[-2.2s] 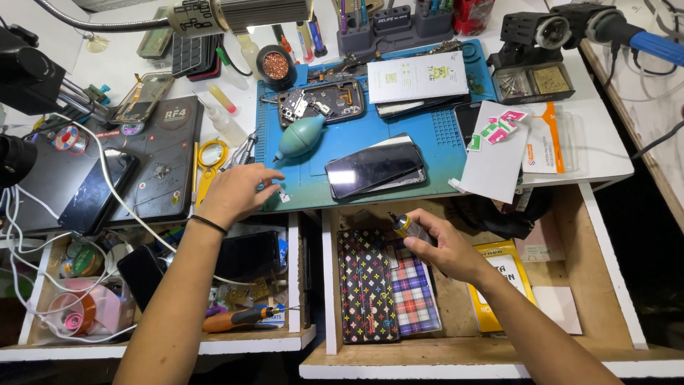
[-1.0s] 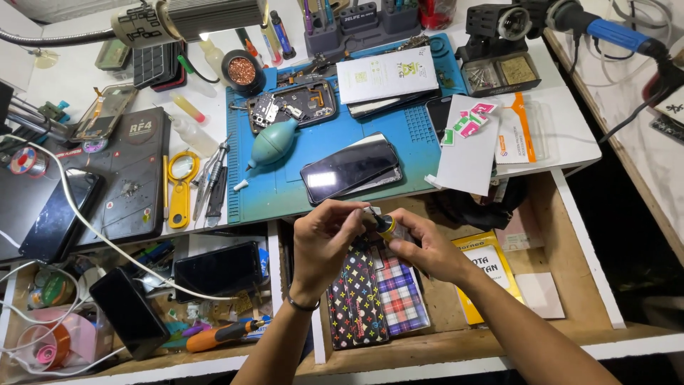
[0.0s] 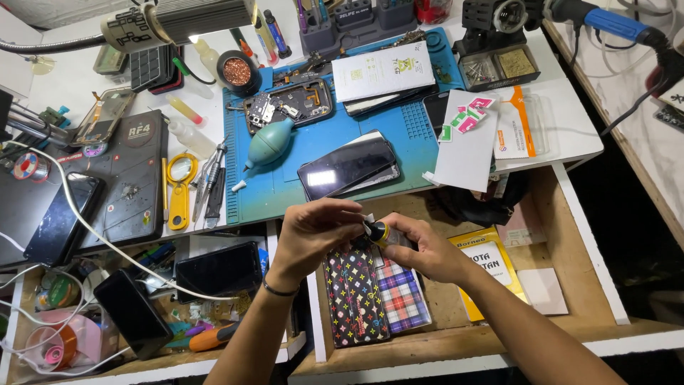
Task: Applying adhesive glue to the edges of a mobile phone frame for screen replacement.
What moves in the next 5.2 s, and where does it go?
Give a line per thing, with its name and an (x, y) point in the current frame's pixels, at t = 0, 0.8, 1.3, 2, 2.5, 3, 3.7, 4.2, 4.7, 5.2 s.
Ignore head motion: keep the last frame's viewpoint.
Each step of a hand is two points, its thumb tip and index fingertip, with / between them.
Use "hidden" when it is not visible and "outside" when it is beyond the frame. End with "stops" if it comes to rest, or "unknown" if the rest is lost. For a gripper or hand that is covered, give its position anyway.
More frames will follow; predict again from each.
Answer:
yellow T-7000 glue tube: (389, 236) (392, 241) (390, 233) (424, 228) (411, 271) (417, 273) (426, 257) (427, 258) (428, 258) (426, 249)
small white tissue scrap: (368, 222) hidden hidden (291, 165) hidden hidden hidden hidden (433, 150) (434, 148)
left hand: (364, 230)/(365, 208) (347, 228)/(355, 232) (354, 212)/(352, 226) (291, 173)/(293, 179) (378, 152)/(378, 148) (418, 150)/(417, 151) (422, 136)/(435, 126) (412, 131)/(412, 132) (429, 158)/(433, 158) (402, 125)/(406, 127)
right hand: (384, 248)/(372, 239) (379, 253)/(370, 235) (379, 247)/(371, 225) (414, 215)/(395, 209) (393, 268)/(379, 269) (407, 271)/(382, 272) (418, 246)/(388, 247) (419, 249)/(392, 253) (417, 252)/(392, 256) (418, 237)/(390, 237)

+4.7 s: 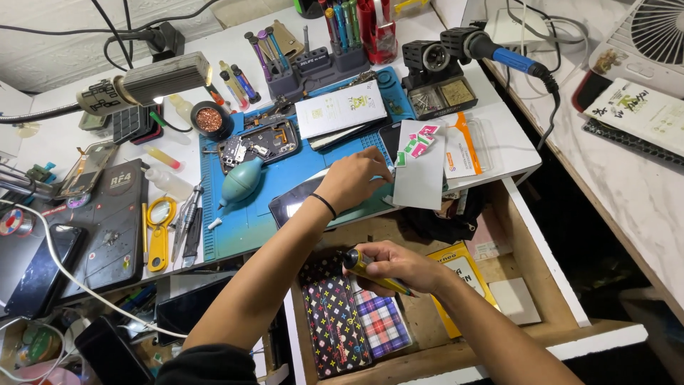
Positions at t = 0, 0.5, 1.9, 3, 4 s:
yellow T-7000 glue tube: (378, 274) (379, 266) (414, 213) (426, 206) (433, 203)
small white glue cap: (215, 224) (215, 224) (215, 224) (289, 170) (290, 166)
left hand: (383, 182)/(387, 181) (352, 155)/(357, 156) (396, 238)/(370, 206) (284, 175)/(282, 173) (289, 172)/(327, 157)
right hand: (366, 269)/(347, 275) (370, 255)/(347, 258) (428, 212)/(405, 200) (431, 197)/(409, 191) (439, 194)/(414, 184)

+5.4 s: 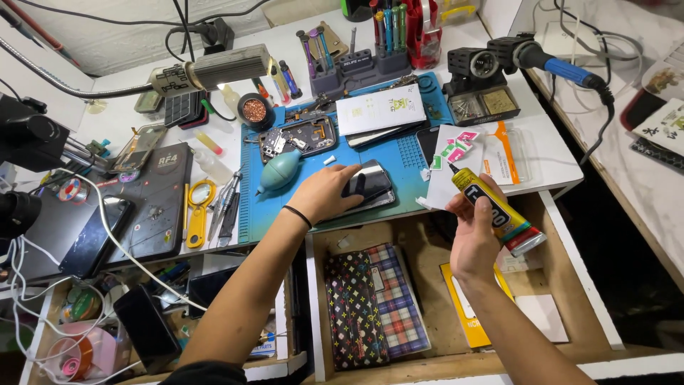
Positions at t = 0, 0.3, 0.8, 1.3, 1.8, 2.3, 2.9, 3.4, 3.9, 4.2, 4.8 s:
yellow T-7000 glue tube: (494, 210) (495, 209) (494, 208) (493, 207) (491, 206) (489, 207) (487, 205) (482, 207) (465, 212) (432, 209) (424, 199)
black phone screen panel: (361, 186) (363, 184) (356, 178) (305, 184) (297, 183) stops
left hand: (360, 201)/(359, 168) (363, 206)/(363, 167) (355, 204)/(361, 150) (316, 208)/(312, 135) (303, 210)/(285, 141) (302, 207)/(281, 141) (308, 217)/(296, 161) (311, 217)/(297, 166) stops
right hand: (487, 199)/(486, 175) (485, 198)/(484, 177) (486, 196)/(483, 176) (481, 196)/(478, 175) (479, 194)/(475, 175) (478, 194)/(474, 175) (475, 193)/(473, 175) (470, 195)/(467, 177) (453, 203)/(446, 184) (425, 203)/(414, 185) (416, 191)/(408, 175)

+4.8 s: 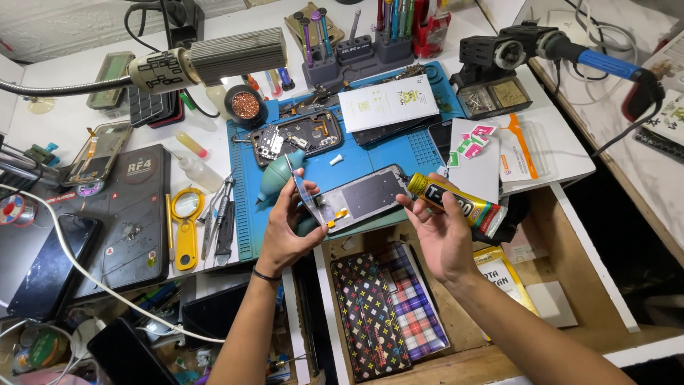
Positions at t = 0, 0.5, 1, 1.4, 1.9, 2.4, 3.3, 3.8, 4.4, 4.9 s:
yellow T-7000 glue tube: (455, 204) (456, 217) (463, 212) (459, 208) (465, 205) (462, 206) (460, 211) (441, 217) (368, 209) (360, 207)
black phone screen panel: (305, 195) (305, 192) (301, 194) (301, 192) (299, 190) (295, 189) (298, 189) (305, 192) (299, 195) (296, 207)
left hand: (330, 230)/(301, 171) (331, 225)/(301, 171) (330, 224)/(302, 174) (329, 225)/(302, 174) (329, 225)/(307, 179) (327, 222)/(303, 176) (329, 224)/(306, 177) (330, 227)/(303, 176) (328, 226)/(306, 182) (321, 218)/(301, 179)
right hand: (449, 196)/(434, 177) (448, 210)/(434, 189) (456, 206)/(441, 189) (452, 207)/(439, 192) (452, 201)/(445, 184) (449, 202)/(442, 186) (443, 210)/(439, 189) (416, 216)/(420, 197) (344, 207)/(353, 192) (339, 204)/(344, 190)

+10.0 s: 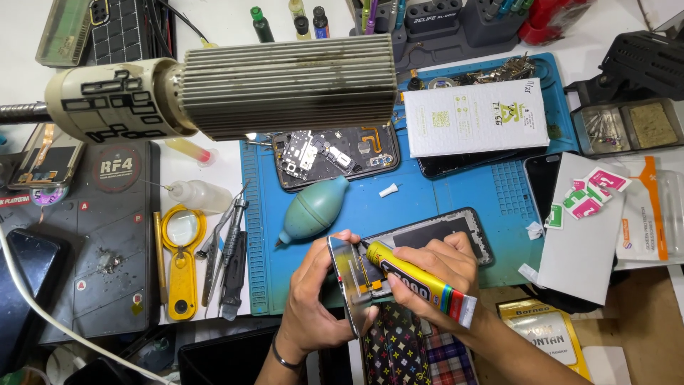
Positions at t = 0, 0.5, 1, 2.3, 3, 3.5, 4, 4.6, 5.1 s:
yellow T-7000 glue tube: (419, 283) (421, 281) (424, 281) (429, 281) (433, 281) (436, 280) stops
right hand: (389, 272)/(395, 251) (392, 271)/(398, 251) (395, 271)/(401, 251) (401, 270)/(406, 250) (404, 269)/(410, 249) (407, 267)/(414, 248) (407, 268)/(413, 250) (409, 266)/(416, 249) (412, 266)/(418, 248)

